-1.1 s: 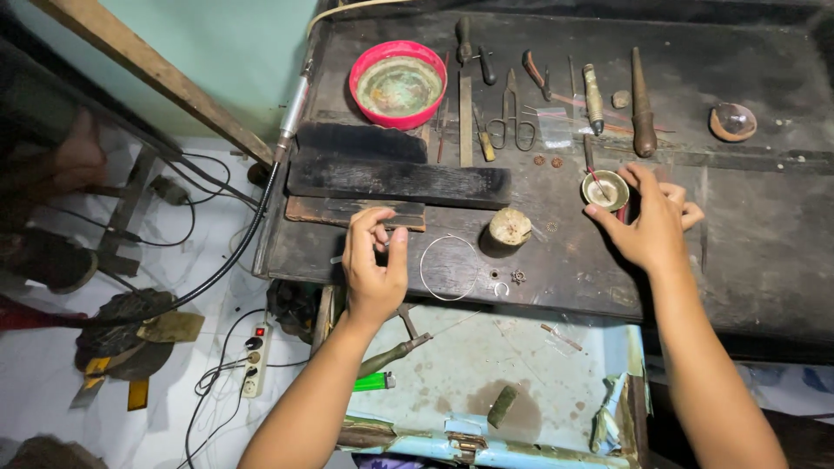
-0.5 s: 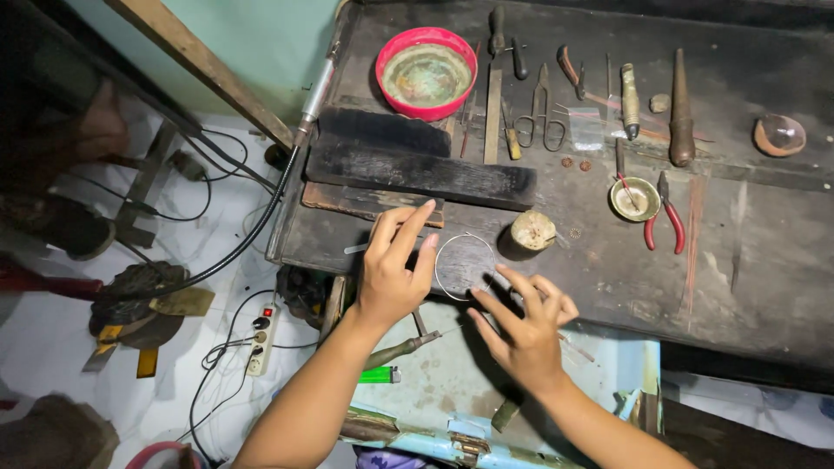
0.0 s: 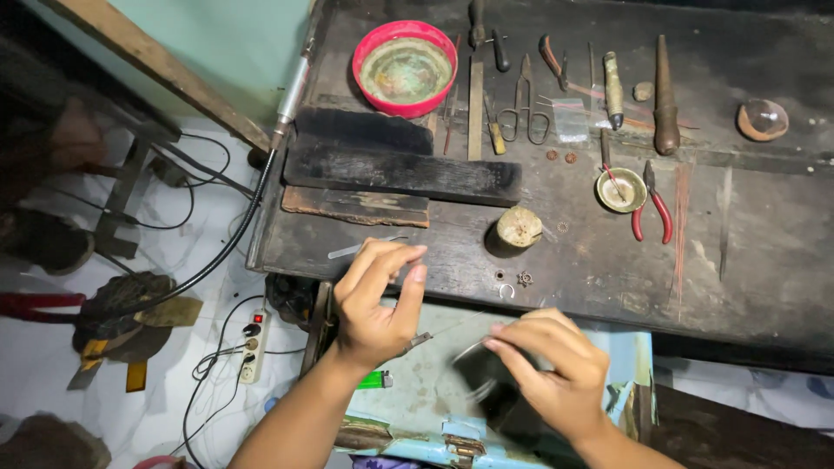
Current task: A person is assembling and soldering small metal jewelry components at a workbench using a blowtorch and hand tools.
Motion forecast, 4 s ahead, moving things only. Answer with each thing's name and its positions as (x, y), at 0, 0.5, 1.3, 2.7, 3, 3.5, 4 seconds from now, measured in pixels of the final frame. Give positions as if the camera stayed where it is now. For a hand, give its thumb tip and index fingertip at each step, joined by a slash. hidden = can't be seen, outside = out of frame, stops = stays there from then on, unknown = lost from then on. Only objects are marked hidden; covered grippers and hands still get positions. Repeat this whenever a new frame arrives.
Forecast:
thin silver wire hoop: (485, 369) (549, 286) (514, 295) (504, 335) stops
left hand: (416, 267)/(421, 254) (478, 302)/(484, 278) (464, 284)/(470, 277) (484, 302)/(490, 308) (475, 302)/(490, 303) (474, 299)/(487, 305) (486, 303)/(489, 308)
right hand: (488, 341)/(496, 334) (590, 292)/(602, 289) (542, 312)/(563, 287) (520, 307)/(513, 310) (519, 304)/(515, 306) (513, 305)/(511, 309) (520, 302)/(511, 308)

